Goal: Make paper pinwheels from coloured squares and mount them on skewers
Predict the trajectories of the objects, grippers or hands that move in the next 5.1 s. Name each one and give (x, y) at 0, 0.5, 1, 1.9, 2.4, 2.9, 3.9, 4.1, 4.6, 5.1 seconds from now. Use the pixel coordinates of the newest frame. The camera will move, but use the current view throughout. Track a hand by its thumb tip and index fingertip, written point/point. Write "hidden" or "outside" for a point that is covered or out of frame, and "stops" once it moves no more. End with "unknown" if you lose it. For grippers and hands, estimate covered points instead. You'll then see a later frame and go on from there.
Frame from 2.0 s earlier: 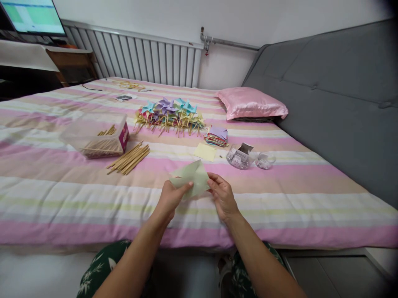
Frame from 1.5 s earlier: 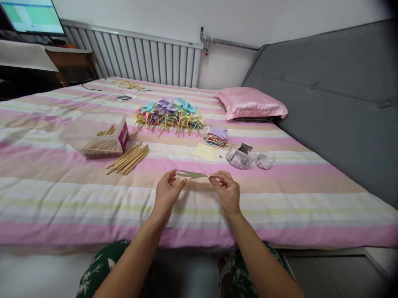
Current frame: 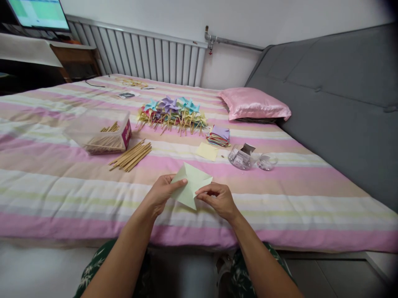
light green pinwheel paper: (190, 185) (192, 187) (193, 189) (193, 190) (193, 189) (195, 187) (198, 192) (196, 191) (182, 178) (188, 181)
left hand: (191, 181)/(192, 182) (194, 184)/(195, 185) (195, 185)/(197, 186) (199, 191)/(196, 188) (197, 187)/(194, 184) (199, 186)/(196, 183) (202, 190)/(199, 185) (199, 187)/(195, 183) (184, 175)/(178, 170) (190, 179)/(187, 172)
right hand: (197, 195)/(196, 194) (197, 192)/(199, 194) (198, 191)/(201, 194) (197, 192)/(201, 196) (198, 190)/(204, 177) (199, 189)/(198, 185) (201, 189)/(200, 188) (202, 188)/(201, 185) (202, 193)/(201, 179) (193, 197)/(191, 193)

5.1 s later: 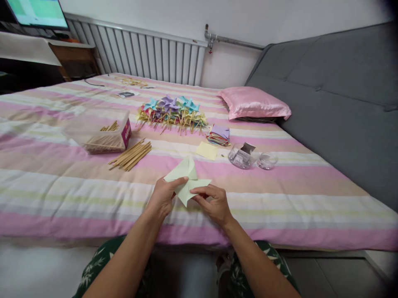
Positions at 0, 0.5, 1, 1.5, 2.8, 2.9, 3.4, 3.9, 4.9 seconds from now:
light green pinwheel paper: (188, 180) (190, 178) (193, 178) (194, 179) (197, 183) (197, 183) (197, 192) (195, 196) (195, 196)
left hand: (190, 178)/(187, 171) (194, 180)/(189, 173) (197, 181)/(192, 176) (199, 181)/(194, 177) (202, 184)/(197, 178) (203, 184)/(197, 179) (198, 181)/(197, 188) (201, 195)/(198, 195) (199, 195)/(196, 196)
right hand: (193, 196)/(191, 192) (198, 188)/(197, 191) (199, 187)/(199, 191) (200, 186)/(201, 193) (203, 184)/(208, 175) (202, 184)/(208, 175) (202, 189)/(204, 178) (199, 194)/(200, 180) (199, 194)/(200, 180)

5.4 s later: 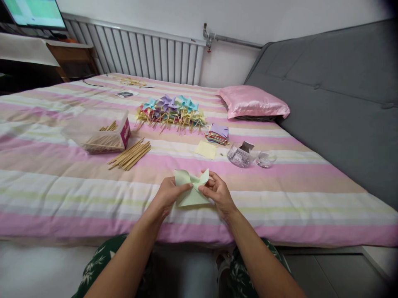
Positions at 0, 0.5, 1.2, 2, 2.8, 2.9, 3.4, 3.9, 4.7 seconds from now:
light green pinwheel paper: (194, 187) (194, 185) (185, 177) (192, 180) (195, 180) (195, 180) (196, 180) (197, 180) (200, 187)
left hand: (196, 184)/(194, 184) (197, 183)/(195, 181) (187, 174)/(183, 172) (196, 178)/(194, 177) (199, 179)/(197, 178) (200, 180)/(197, 179) (201, 180)/(198, 181) (199, 179)/(197, 176) (198, 181)/(197, 184)
right hand: (199, 187)/(203, 172) (202, 184)/(205, 173) (195, 195)/(190, 184) (197, 187)/(195, 187) (204, 183)/(203, 185) (203, 183)/(203, 185) (201, 183)/(201, 185) (200, 184)/(210, 174) (204, 185)/(205, 174)

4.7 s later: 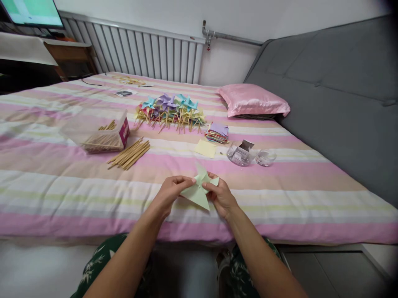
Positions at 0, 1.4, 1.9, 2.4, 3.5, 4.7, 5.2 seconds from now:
light green pinwheel paper: (199, 186) (183, 176) (188, 178) (191, 178) (199, 175) (181, 171) (176, 169)
left hand: (196, 180)/(196, 183) (182, 174)/(179, 175) (189, 177)/(186, 178) (192, 177)/(188, 180) (198, 179)/(192, 190) (181, 172)/(180, 175) (177, 169)/(175, 174)
right hand: (202, 183)/(204, 172) (192, 194)/(190, 183) (190, 193)/(187, 189) (195, 186)/(194, 187) (201, 181)/(200, 187) (218, 165)/(223, 156) (218, 159)/(215, 153)

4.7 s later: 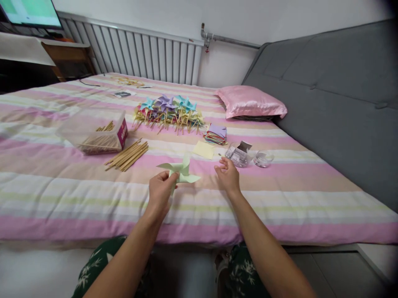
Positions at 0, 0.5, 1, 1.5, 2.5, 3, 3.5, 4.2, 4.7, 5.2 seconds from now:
light green pinwheel paper: (180, 173) (174, 171) (176, 171) (181, 174) (188, 176) (189, 177) (189, 177) (191, 176) stops
small metal pin: (220, 155) (217, 158) (215, 162) (213, 165) (188, 180) (188, 181) (189, 180) hidden hidden hidden
left hand: (180, 174)/(178, 177) (175, 171)/(173, 176) (176, 172)/(175, 177) (182, 174)/(180, 180) (191, 178)/(188, 185) (192, 179)/(186, 186) (192, 178)/(188, 185) (193, 179)/(188, 188) (194, 179)/(190, 186) (193, 180)/(184, 191)
right hand: (217, 166)/(222, 158) (217, 160)/(214, 155) (217, 169)/(213, 168) (215, 164)/(215, 163) (193, 181)/(192, 179) (194, 181)/(192, 181) (194, 181)/(194, 181) (195, 181)/(198, 181) (193, 181)/(192, 179) (193, 181)/(192, 180)

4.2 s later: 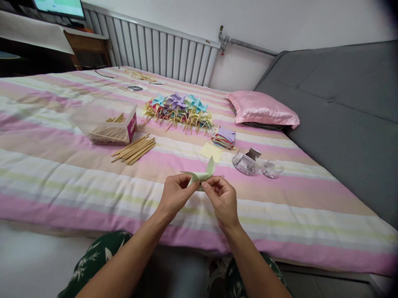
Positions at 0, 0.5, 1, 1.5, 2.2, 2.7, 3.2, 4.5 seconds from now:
light green pinwheel paper: (200, 177) (203, 179) (202, 179) (202, 179) (204, 179) (199, 181) (203, 185) (207, 183)
left hand: (203, 181)/(196, 190) (203, 181)/(198, 188) (201, 181)/(191, 192) (200, 183)/(187, 194) (204, 184)/(199, 191) (198, 182)/(196, 189) (196, 182)/(194, 185) (127, 159)/(127, 160)

